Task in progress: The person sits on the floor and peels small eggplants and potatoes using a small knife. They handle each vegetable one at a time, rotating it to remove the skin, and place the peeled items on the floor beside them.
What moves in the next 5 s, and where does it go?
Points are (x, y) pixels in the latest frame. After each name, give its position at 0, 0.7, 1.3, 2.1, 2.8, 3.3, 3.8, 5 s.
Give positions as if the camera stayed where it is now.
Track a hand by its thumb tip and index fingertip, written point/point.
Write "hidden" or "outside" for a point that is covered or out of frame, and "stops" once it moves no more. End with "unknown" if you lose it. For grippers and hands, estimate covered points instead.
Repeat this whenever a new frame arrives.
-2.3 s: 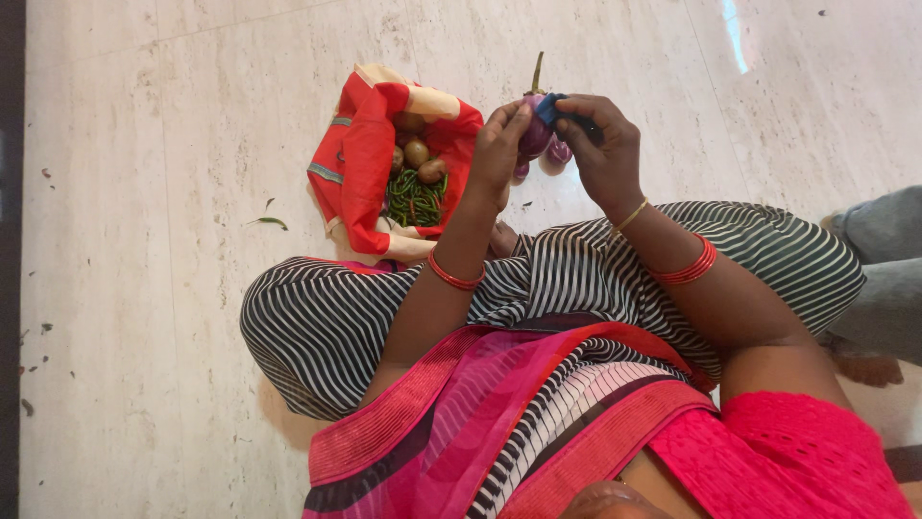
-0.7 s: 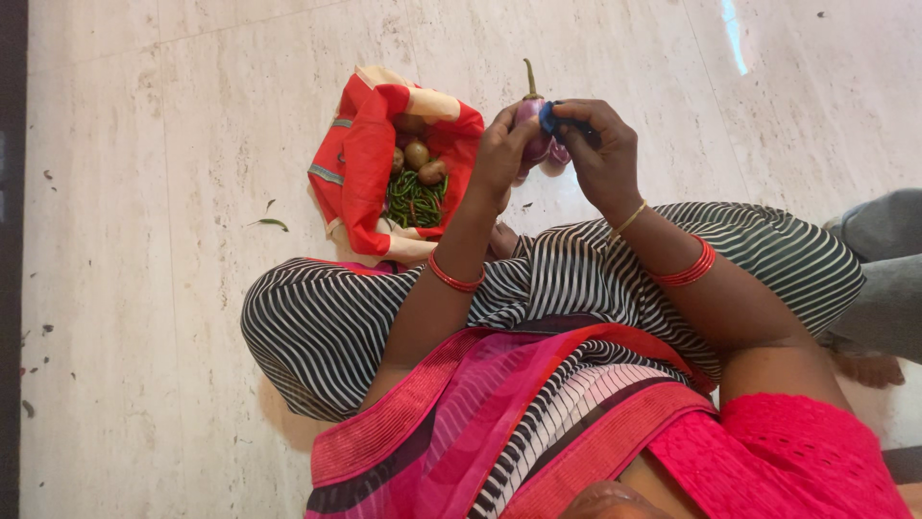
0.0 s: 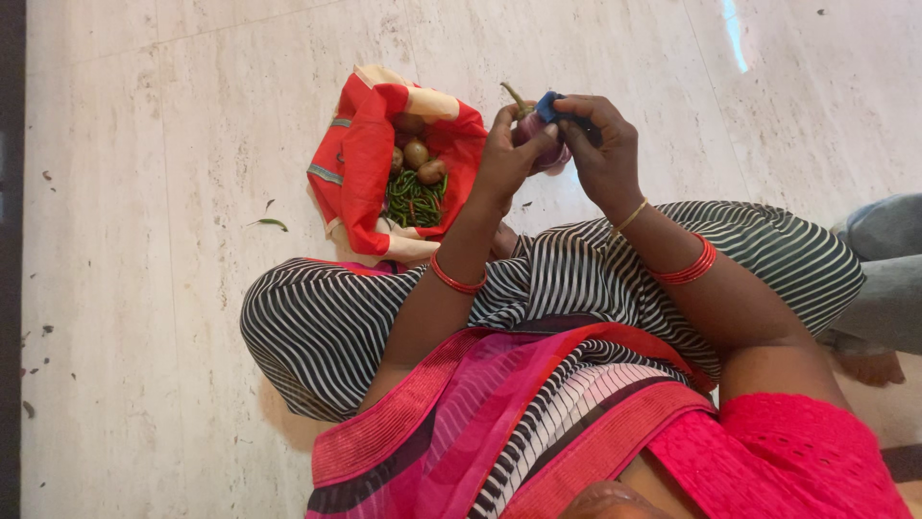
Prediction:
purple eggplant with long stem: (536, 136) (499, 111) (541, 140) (542, 148) (505, 126) (538, 148) (501, 125) (507, 135)
small blue cloth: (562, 112) (530, 146) (566, 112) (552, 117) (543, 130) (567, 111) (534, 137) (620, 73)
left hand: (549, 129)/(535, 110) (496, 100)/(482, 92) (544, 137)/(526, 84) (543, 148)/(543, 84) (491, 123)/(489, 87) (558, 139)/(556, 109) (501, 105)/(495, 81) (507, 96)/(512, 92)
right hand: (565, 123)/(559, 106) (536, 157)/(529, 140) (569, 119)/(565, 103) (559, 128)/(554, 111) (548, 141)/(542, 123) (570, 122)/(567, 106) (535, 153)/(529, 138) (632, 71)/(631, 56)

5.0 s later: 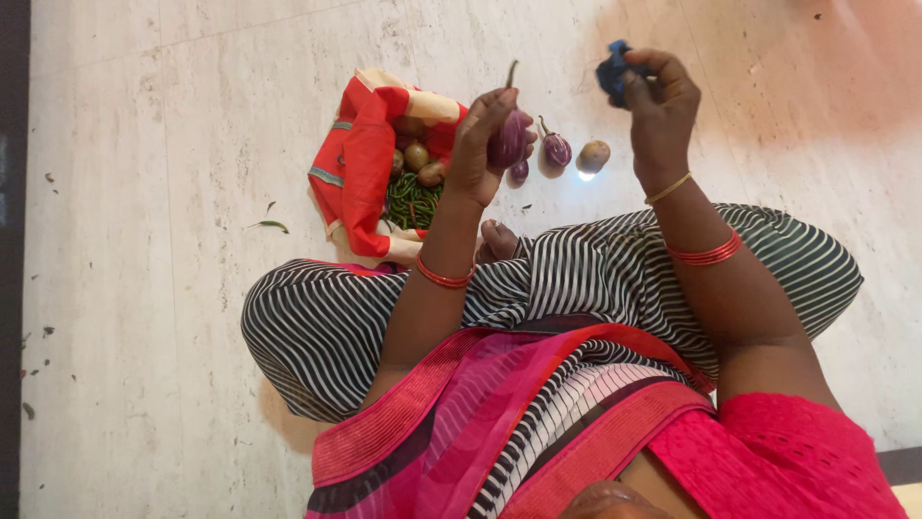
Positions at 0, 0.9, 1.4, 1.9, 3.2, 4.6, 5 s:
purple eggplant with long stem: (506, 137) (526, 134) (516, 128) (524, 128) (524, 121) (526, 131) (546, 107)
small blue cloth: (618, 75) (557, 121) (551, 127) (556, 121) (564, 132) (553, 135) (570, 104)
left hand: (506, 98)/(510, 94) (526, 112)/(525, 101) (503, 106)/(506, 97) (514, 105)/(519, 98) (511, 102)/(522, 89) (526, 110)/(517, 105) (515, 105)/(516, 97)
right hand: (630, 73)/(629, 58) (561, 130)/(554, 119) (552, 141)/(549, 122) (557, 135)/(552, 112) (562, 135)/(558, 119) (522, 163)/(541, 114) (534, 128)/(551, 88)

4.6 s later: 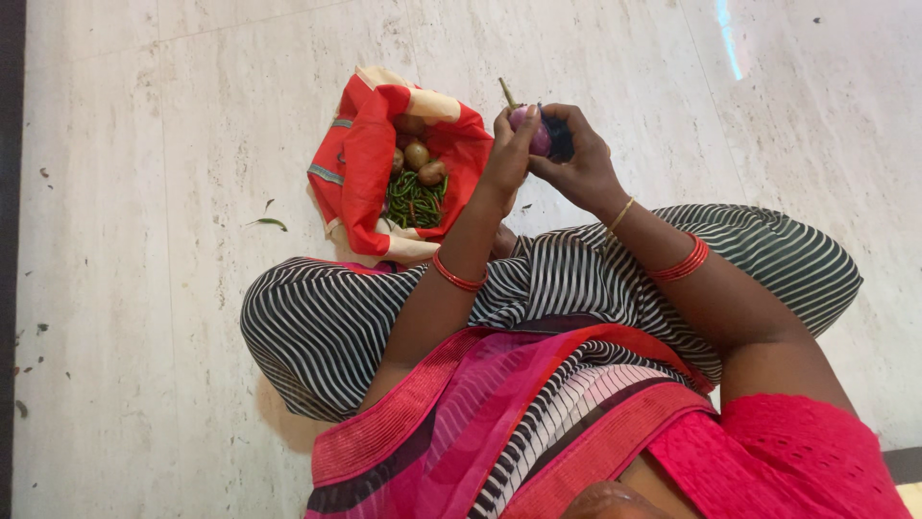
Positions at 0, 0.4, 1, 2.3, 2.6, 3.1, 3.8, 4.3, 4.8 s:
purple eggplant with long stem: (530, 131) (552, 111) (546, 144) stops
small blue cloth: (556, 136) (573, 105) hidden (575, 99) (566, 99) (514, 102) (574, 109) (581, 112) (559, 134)
oval brown potato: (431, 172) (431, 172) (431, 172) (447, 169) (459, 162) (485, 147) (547, 111) (548, 113) (529, 97)
left hand: (529, 110)/(519, 105) (518, 105)/(519, 97) (375, 105)/(374, 102) (456, 191)/(455, 168) (465, 174)/(458, 164) (462, 196)/(456, 176) (536, 117)/(525, 82) (544, 119)/(532, 82) (516, 99)/(499, 66)
right hand: (525, 163)/(544, 114) (537, 129)/(554, 89) (541, 160)/(551, 134) (574, 101)/(570, 88) (565, 103)/(558, 89) (522, 115)/(508, 85) (569, 116)/(557, 96) (561, 114)/(562, 104) (555, 143)/(545, 118)

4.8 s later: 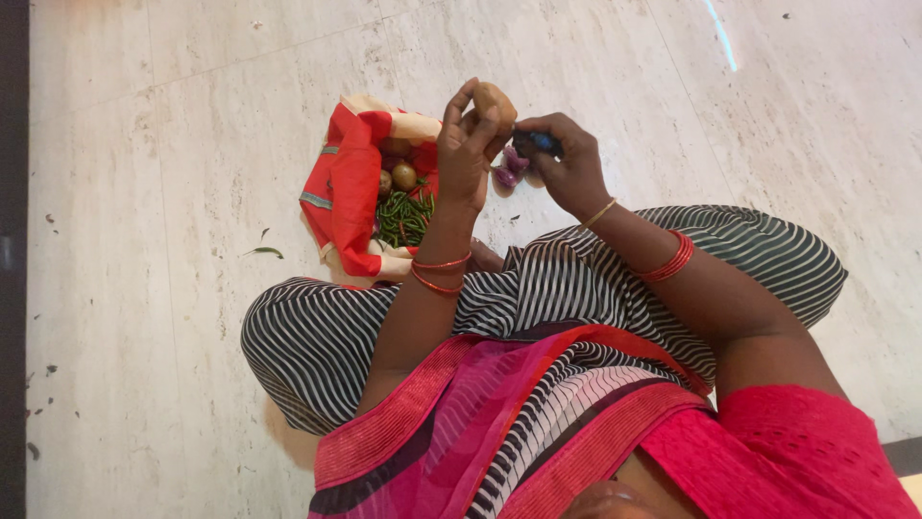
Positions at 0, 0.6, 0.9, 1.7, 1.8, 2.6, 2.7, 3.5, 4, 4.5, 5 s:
small blue cloth: (536, 143) (565, 113) (560, 114) (562, 119) (565, 117) (541, 139) (544, 139) (558, 126) (552, 130) (566, 117) (548, 137)
oval brown potato: (494, 108) (531, 125) (525, 124) (527, 126) (530, 131) (500, 120) (505, 122) (515, 131) (516, 125) (526, 137) (505, 130)
left hand: (492, 112)/(476, 82) (527, 137)/(523, 92) (526, 128)/(514, 93) (525, 127)/(517, 108) (525, 129)/(526, 113) (497, 108)/(481, 109) (503, 110)/(489, 111) (527, 125)/(503, 104) (522, 123)/(513, 112) (525, 131)/(525, 114) (506, 109)/(491, 107)
right hand: (533, 151)/(521, 128) (561, 122)/(554, 93) (551, 121)/(551, 101) (558, 130)/(551, 105) (560, 126)/(555, 101) (546, 147)/(532, 125) (549, 146)/(535, 122) (553, 130)/(547, 109) (552, 136)/(545, 114) (562, 121)/(556, 100) (552, 146)/(538, 122)

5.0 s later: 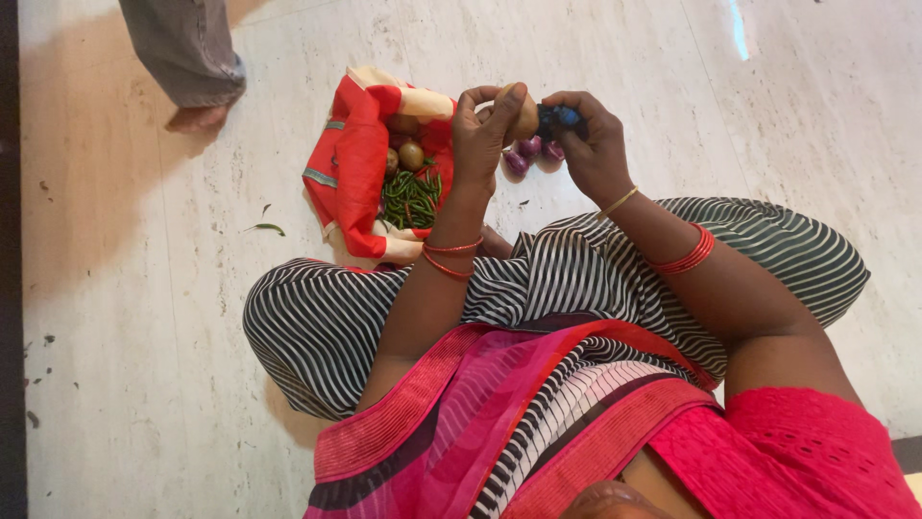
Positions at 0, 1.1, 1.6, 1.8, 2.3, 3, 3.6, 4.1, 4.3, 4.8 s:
small blue cloth: (559, 121) (573, 111) (542, 140) (557, 122) (575, 104) (539, 135) (576, 101) (556, 116) (538, 140) (570, 108)
oval brown potato: (516, 112) (534, 111) (509, 105) (512, 108) (543, 125) (518, 104) (546, 125) (512, 112) (513, 104) (527, 111)
left hand: (517, 90)/(500, 88) (540, 115)/(531, 89) (508, 97)/(488, 92) (510, 97)/(490, 90) (554, 123)/(539, 94) (511, 94)/(502, 93) (552, 132)/(530, 94) (525, 110)/(508, 92) (518, 98)/(504, 93) (531, 102)/(516, 98)
right hand: (563, 131)/(550, 105) (571, 120)/(561, 95) (545, 149)/(538, 125) (552, 127)/(551, 108) (562, 104)/(565, 89) (532, 139)/(534, 123) (564, 98)/(566, 86) (545, 122)/(547, 103) (532, 148)/(529, 126) (562, 114)/(562, 93)

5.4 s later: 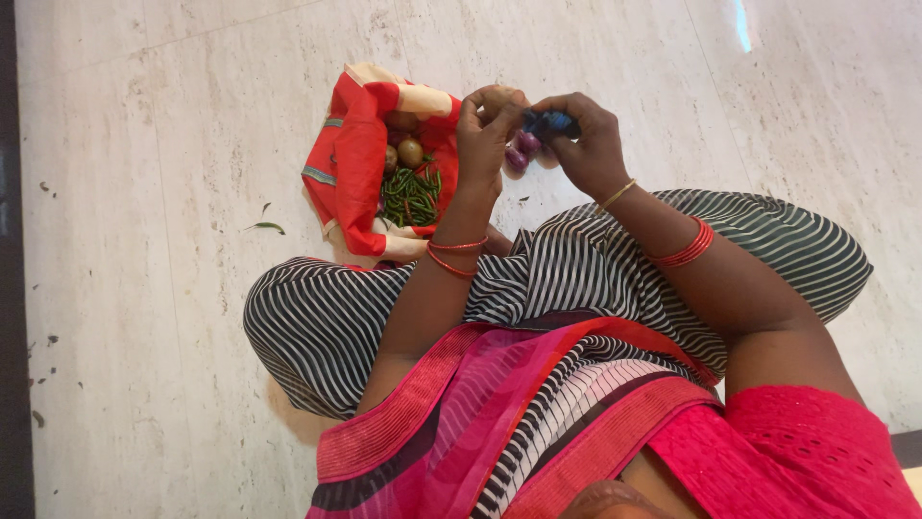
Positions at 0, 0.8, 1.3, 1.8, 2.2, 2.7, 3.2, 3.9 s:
small blue cloth: (550, 124) (572, 102) (539, 132) (566, 108) (568, 109) (551, 122) (576, 99) (534, 143)
oval brown potato: (504, 104) (531, 110) (498, 103) (524, 107) (527, 113) (505, 106) (532, 109) (514, 99)
left hand: (517, 97)/(501, 90) (536, 108)/(513, 90) (509, 94)/(486, 85) (526, 97)/(510, 93) (536, 104)/(526, 91) (506, 92)/(496, 94) (528, 102)/(525, 109) (515, 96)/(508, 93)
right hand: (547, 130)/(540, 109) (562, 108)/(564, 87) (530, 139)/(530, 119) (559, 115)/(559, 93) (562, 118)/(555, 92) (545, 127)/(543, 107) (569, 106)/(566, 84) (527, 153)/(522, 132)

